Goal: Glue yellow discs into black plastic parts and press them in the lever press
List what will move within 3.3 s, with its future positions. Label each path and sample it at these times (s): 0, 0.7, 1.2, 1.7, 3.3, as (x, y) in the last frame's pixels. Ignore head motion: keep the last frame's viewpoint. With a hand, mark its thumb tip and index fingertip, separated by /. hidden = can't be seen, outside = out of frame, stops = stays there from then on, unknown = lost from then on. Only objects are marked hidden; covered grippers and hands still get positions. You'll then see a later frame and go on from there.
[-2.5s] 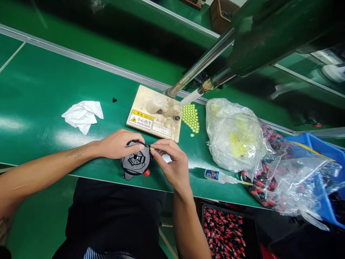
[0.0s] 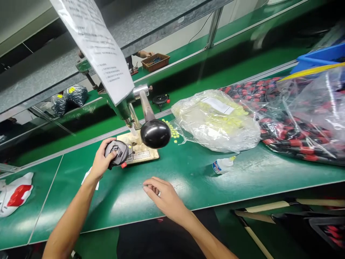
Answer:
round black plastic part with red knob: (117, 153) (125, 139) (132, 139) stops
metal press lever with black knob: (150, 117) (150, 117) (162, 117) (179, 117) hidden
left hand: (115, 152)/(114, 141) (123, 134)/(124, 128) (136, 142)/(136, 134) (137, 145)/(136, 135) (135, 145)/(137, 136)

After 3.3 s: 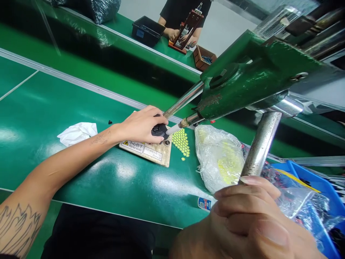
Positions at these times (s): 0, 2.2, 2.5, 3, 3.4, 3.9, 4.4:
metal press lever with black knob: hidden (248, 154) (248, 151) (264, 157) (267, 158) (256, 156) (255, 155)

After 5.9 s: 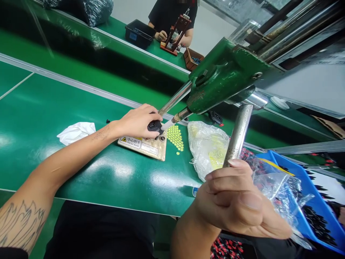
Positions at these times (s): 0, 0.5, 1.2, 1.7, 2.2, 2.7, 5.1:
round black plastic part with red knob: (154, 127) (155, 126) (155, 126) (158, 125) (171, 127) (172, 130) (111, 77)
metal press lever with black knob: (237, 142) (239, 143) (242, 143) (242, 141) outside (317, 156) hidden
left hand: (156, 133)/(160, 123) (156, 133)/(160, 123) (156, 133)/(160, 123) (156, 132)/(161, 121) (155, 129)/(155, 117) (156, 129)/(154, 113) (113, 83)/(115, 73)
right hand: (235, 186)/(215, 207) (240, 187)/(220, 209) (242, 188)/(221, 209) (226, 180)/(211, 199) (250, 185)/(231, 208) (222, 175)/(218, 201) unknown

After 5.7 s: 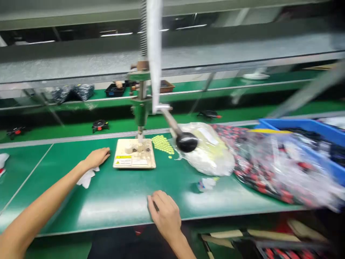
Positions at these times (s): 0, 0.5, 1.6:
left hand: (108, 153)/(106, 154) (110, 151)/(107, 152) (123, 206)/(126, 205)
right hand: (150, 195)/(151, 204) (150, 208)/(149, 204) (162, 201)/(159, 187)

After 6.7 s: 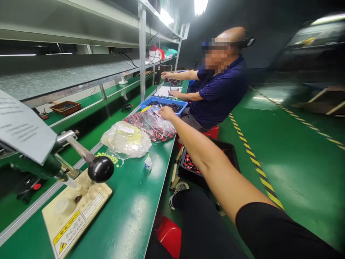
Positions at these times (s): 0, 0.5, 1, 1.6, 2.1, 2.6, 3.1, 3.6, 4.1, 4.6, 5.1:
small red and black plastic part: hidden hidden (165, 133) outside outside outside (123, 258) (125, 256) stops
right hand: (153, 118)/(156, 115) (150, 125)/(153, 123) (164, 130)/(161, 128) outside outside outside outside outside outside outside (113, 257)/outside

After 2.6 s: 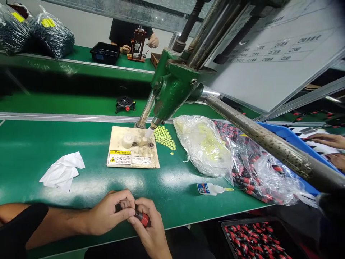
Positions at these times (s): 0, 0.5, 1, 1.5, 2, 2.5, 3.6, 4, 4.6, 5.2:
small red and black plastic part: (141, 217) (145, 216) (146, 216) (146, 215) (148, 217) (147, 216) (148, 220) (146, 218) (145, 217) (147, 222)
left hand: (136, 211)/(131, 212) (136, 207)/(132, 208) (134, 213)/(133, 213) (135, 214)/(133, 215) (135, 214)/(133, 217) (134, 216)/(133, 219) (133, 219)/(132, 220) (134, 216)/(135, 213) (135, 215)/(133, 217) (136, 220)/(133, 221)
right hand: (130, 215)/(133, 206) (135, 209)/(130, 201) (137, 207)/(132, 209) (137, 207)/(129, 207) (136, 206)/(133, 213) (138, 204)/(130, 205) (138, 208)/(133, 216) (137, 208)/(134, 205) (132, 210)/(135, 217) (132, 213)/(138, 225)

